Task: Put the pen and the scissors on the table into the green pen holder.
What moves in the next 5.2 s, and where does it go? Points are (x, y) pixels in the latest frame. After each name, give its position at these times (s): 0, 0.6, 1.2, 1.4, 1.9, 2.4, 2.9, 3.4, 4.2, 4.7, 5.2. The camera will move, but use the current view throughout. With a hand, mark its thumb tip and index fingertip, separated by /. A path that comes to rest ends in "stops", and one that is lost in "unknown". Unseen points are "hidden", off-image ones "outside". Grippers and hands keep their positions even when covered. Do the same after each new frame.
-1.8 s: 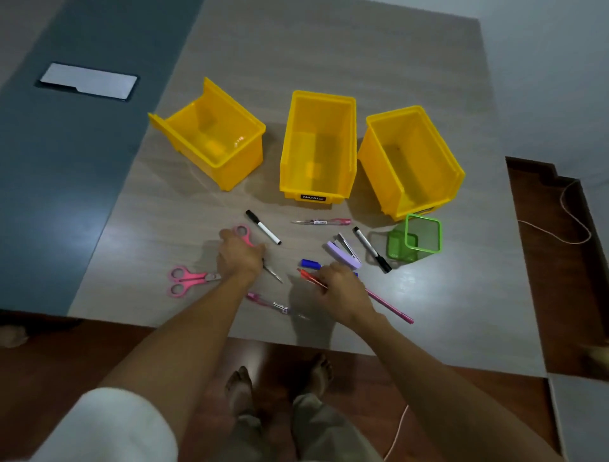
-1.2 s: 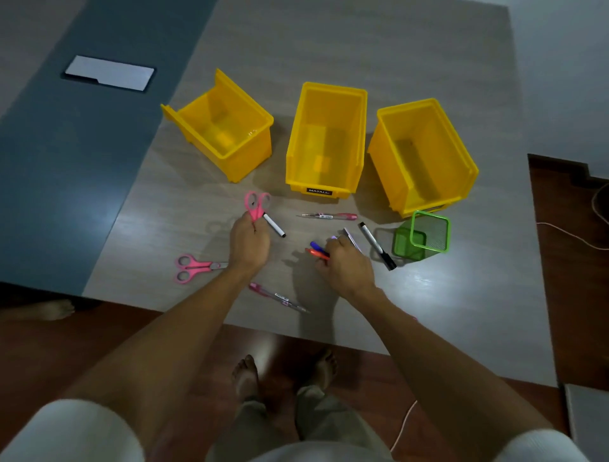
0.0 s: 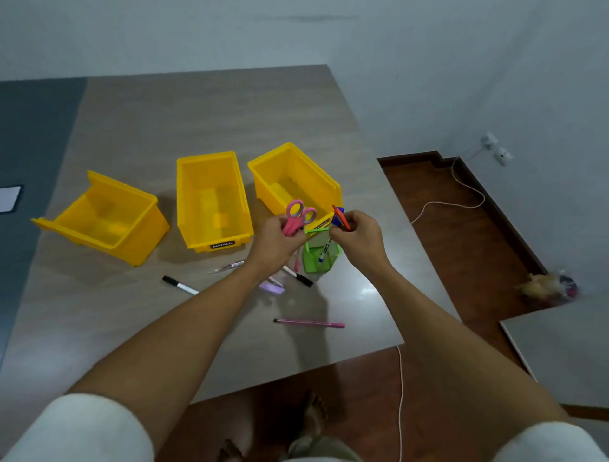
small pink scissors: (296, 220) (318, 225) (322, 200) (319, 196) (314, 222) (317, 234) stops
large pink scissors: (120, 363) (120, 363) (120, 363) (120, 363) (120, 363) (120, 363) (120, 363) (120, 363) (136, 352) (147, 344) (251, 235)
red pen: (342, 219) (349, 220) (333, 236) (329, 242) stops
blue-capped pen: (333, 231) (310, 245) stops
clear pen with pink cap: (231, 266) (231, 266) (231, 266) (231, 266) (231, 266) (231, 266) (231, 266) (231, 266) (255, 256) (220, 235) (330, 210)
white marker with black cap: (182, 286) (182, 286) (182, 286) (182, 286) (182, 286) (182, 286) (182, 286) (190, 290) (165, 325) (188, 297) (221, 193)
white marker with black cap: (297, 275) (297, 275) (297, 275) (297, 275) (297, 275) (297, 275) (297, 275) (274, 259) (222, 273) (221, 234) (332, 207)
left hand: (302, 234)/(298, 238) (328, 232)/(324, 239) (325, 207)/(322, 207) (323, 202)/(318, 204) (321, 224)/(318, 229) (281, 227)/(283, 228) (215, 285)/(218, 288) (193, 281)/(172, 286) (166, 341)/(155, 340) (181, 314)/(178, 309) (237, 199)/(232, 207)
right hand: (331, 230)/(337, 230) (345, 221)/(342, 221) (338, 221)/(339, 223) (339, 227)/(337, 230) (331, 231)/(332, 237) (327, 228)/(330, 226) (293, 281)/(292, 283) (278, 271)/(276, 269) (230, 271)/(224, 265) (220, 236)/(218, 236) (323, 211)/(325, 209)

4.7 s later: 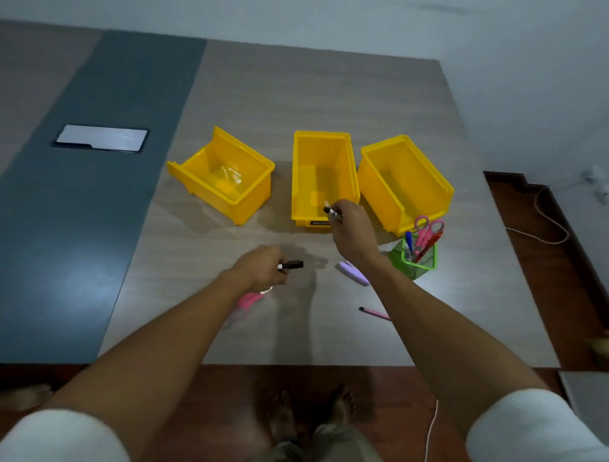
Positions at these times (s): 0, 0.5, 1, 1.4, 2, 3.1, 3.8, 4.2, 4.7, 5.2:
large pink scissors: (251, 299) (397, 220) (428, 154) (416, 182) (412, 230) (422, 234) stops
clear pen with pink cap: (335, 213) (465, 213) (450, 235) hidden hidden hidden hidden hidden hidden hidden
white marker with black cap: (288, 265) (373, 172) (393, 186) (411, 206) (399, 233) (414, 257) stops
white marker with black cap: (332, 212) (464, 210) (451, 237) (485, 220) (437, 250) hidden hidden hidden hidden hidden
purple stapler: (353, 272) (353, 272) (353, 272) (353, 272) (353, 272) (353, 272) (356, 274) (351, 283) (375, 229) (399, 250)
thin pink pen: (376, 313) (376, 313) (376, 313) (376, 313) (376, 313) (376, 313) (377, 315) (400, 299) (470, 225) (455, 245)
left hand: (288, 280)/(284, 274) (402, 181)/(395, 189) (434, 196)/(406, 171) (446, 215)/(440, 222) (431, 244)/(423, 243) (432, 233)/(418, 224) (371, 272)/(357, 259) (356, 267)/(354, 266) (417, 240)/(404, 217) (439, 261)/(441, 231)
right hand: (336, 214)/(332, 214) (460, 212)/(459, 210) (448, 241)/(445, 245) (490, 224)/(481, 226) (450, 237)/(450, 230) (430, 276)/(440, 252) (402, 323)/(398, 318) (423, 314)/(420, 313) (464, 236)/(464, 236) (452, 263)/(445, 256)

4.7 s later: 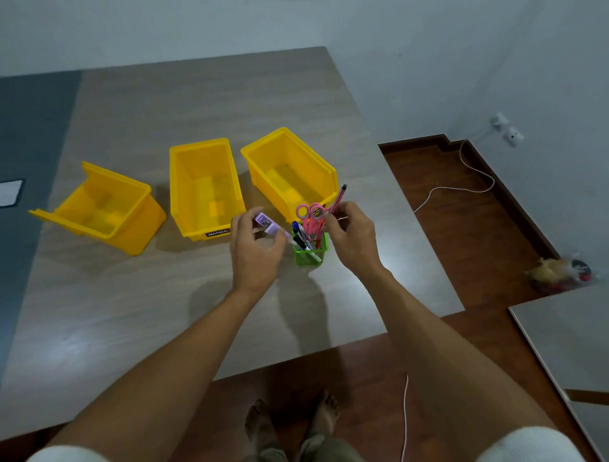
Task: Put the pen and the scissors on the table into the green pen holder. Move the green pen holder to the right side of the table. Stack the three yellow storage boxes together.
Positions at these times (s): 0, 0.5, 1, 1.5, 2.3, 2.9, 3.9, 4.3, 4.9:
purple stapler: (269, 226) (310, 238) (369, 141) stops
thin pink pen: (336, 203) (375, 123) stops
green pen holder: (309, 251) (309, 251) (309, 251) (317, 243) (376, 172) (365, 151) stops
yellow storage box: (289, 172) (289, 172) (289, 172) (289, 172) (289, 172) (289, 172) (289, 172) (293, 175) (297, 187)
left hand: (281, 230)/(265, 211) (318, 243)/(315, 214) (290, 249)/(283, 235) (304, 248)/(304, 231) (370, 169)/(369, 151) (359, 146)/(353, 143) (299, 165)/(285, 154) (284, 187)/(273, 178) (272, 197)/(273, 194)
right hand: (327, 215)/(329, 215) (337, 242)/(333, 235) (322, 249)/(323, 232) (330, 238)/(325, 219) (392, 164)/(386, 151) (382, 137)/(374, 129) (348, 146)/(342, 144) (329, 163)/(319, 161) (325, 163)/(320, 175)

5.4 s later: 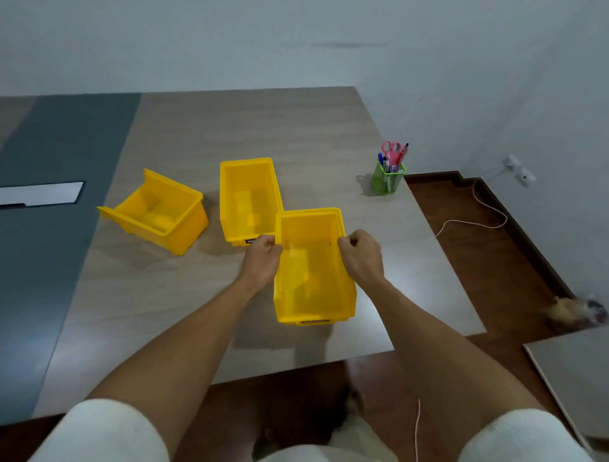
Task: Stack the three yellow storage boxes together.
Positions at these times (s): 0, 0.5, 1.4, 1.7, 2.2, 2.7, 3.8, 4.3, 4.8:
yellow storage box: (313, 266) (272, 288) (273, 303) stops
yellow storage box: (250, 200) (250, 200) (250, 200) (251, 198) (245, 161) (238, 164) (253, 260) stops
left hand: (281, 247)/(281, 245) (229, 272)/(236, 271) (217, 215)/(212, 215) (220, 211)/(223, 215) (214, 178)/(220, 182) (188, 170)/(187, 182) (203, 264)/(201, 277) (204, 264)/(205, 280) (202, 301)/(225, 295)
right hand: (343, 239)/(347, 249) (297, 260)/(300, 272) (279, 200)/(288, 197) (277, 203)/(277, 211) (276, 176)/(274, 178) (274, 149)/(277, 165) (295, 250)/(298, 261) (294, 250)/(298, 263) (300, 275)/(283, 285)

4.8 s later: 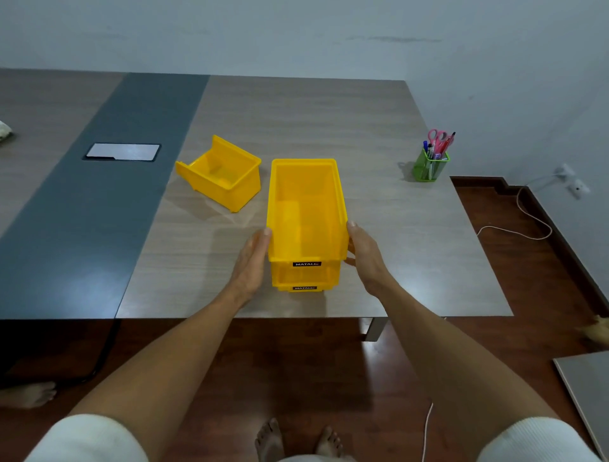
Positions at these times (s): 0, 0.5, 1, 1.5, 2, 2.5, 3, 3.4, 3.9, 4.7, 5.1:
yellow storage box: (305, 278) (304, 278) (307, 258) (308, 252) stops
yellow storage box: (306, 212) (306, 211) (309, 189) (312, 184) stops
yellow storage box: (222, 173) (222, 173) (222, 173) (222, 173) (222, 173) (222, 173) (222, 173) (221, 168) (215, 181) (217, 192) (211, 111)
left hand: (269, 227)/(285, 229) (268, 223)/(290, 233) (272, 197)/(284, 201) (278, 192)/(285, 199) (276, 191)/(283, 195) (245, 178)/(247, 184) (194, 147)/(196, 151) (190, 166)/(189, 160) (181, 160)/(181, 163) (183, 173)/(188, 182) (170, 92)/(174, 98)
right hand: (349, 221)/(331, 232) (346, 229)/(332, 231) (348, 201)/(337, 204) (349, 193)/(343, 199) (352, 195)/(343, 198) (363, 155)/(356, 153) (249, 116)/(255, 110) (232, 169)/(246, 167) (242, 182)/(242, 173) (233, 184)/(233, 180) (230, 101)/(231, 101)

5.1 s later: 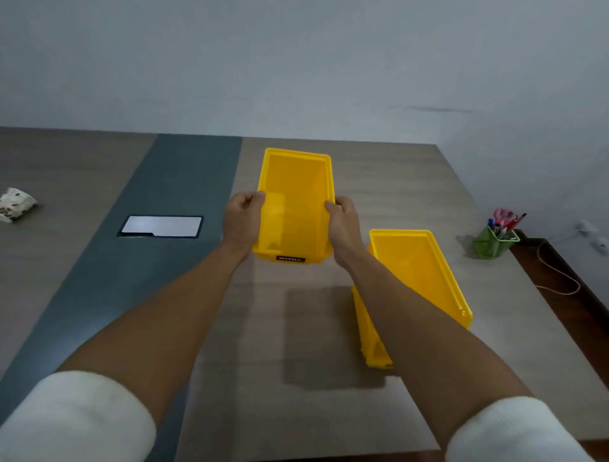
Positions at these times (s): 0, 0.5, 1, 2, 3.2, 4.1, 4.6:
yellow storage box: (373, 343) (373, 343) (373, 343) (373, 343) (376, 330) (369, 304) (370, 304)
yellow storage box: (417, 276) (417, 276) (417, 276) (417, 276) (411, 316) (399, 284) (399, 284)
yellow storage box: (295, 206) (419, 204) (478, 267) (460, 269) (448, 252) (429, 220) (430, 220)
left hand: (262, 194)/(265, 200) (379, 190)/(386, 186) (433, 253)/(451, 252) (429, 256)/(427, 247) (419, 293)/(411, 286) (405, 261)/(400, 257) (407, 261)/(400, 255)
right hand: (328, 203)/(326, 201) (468, 194)/(448, 178) (524, 253)/(506, 239) (503, 259)/(484, 253) (484, 292)/(461, 273) (459, 258)/(435, 250) (459, 258)/(436, 252)

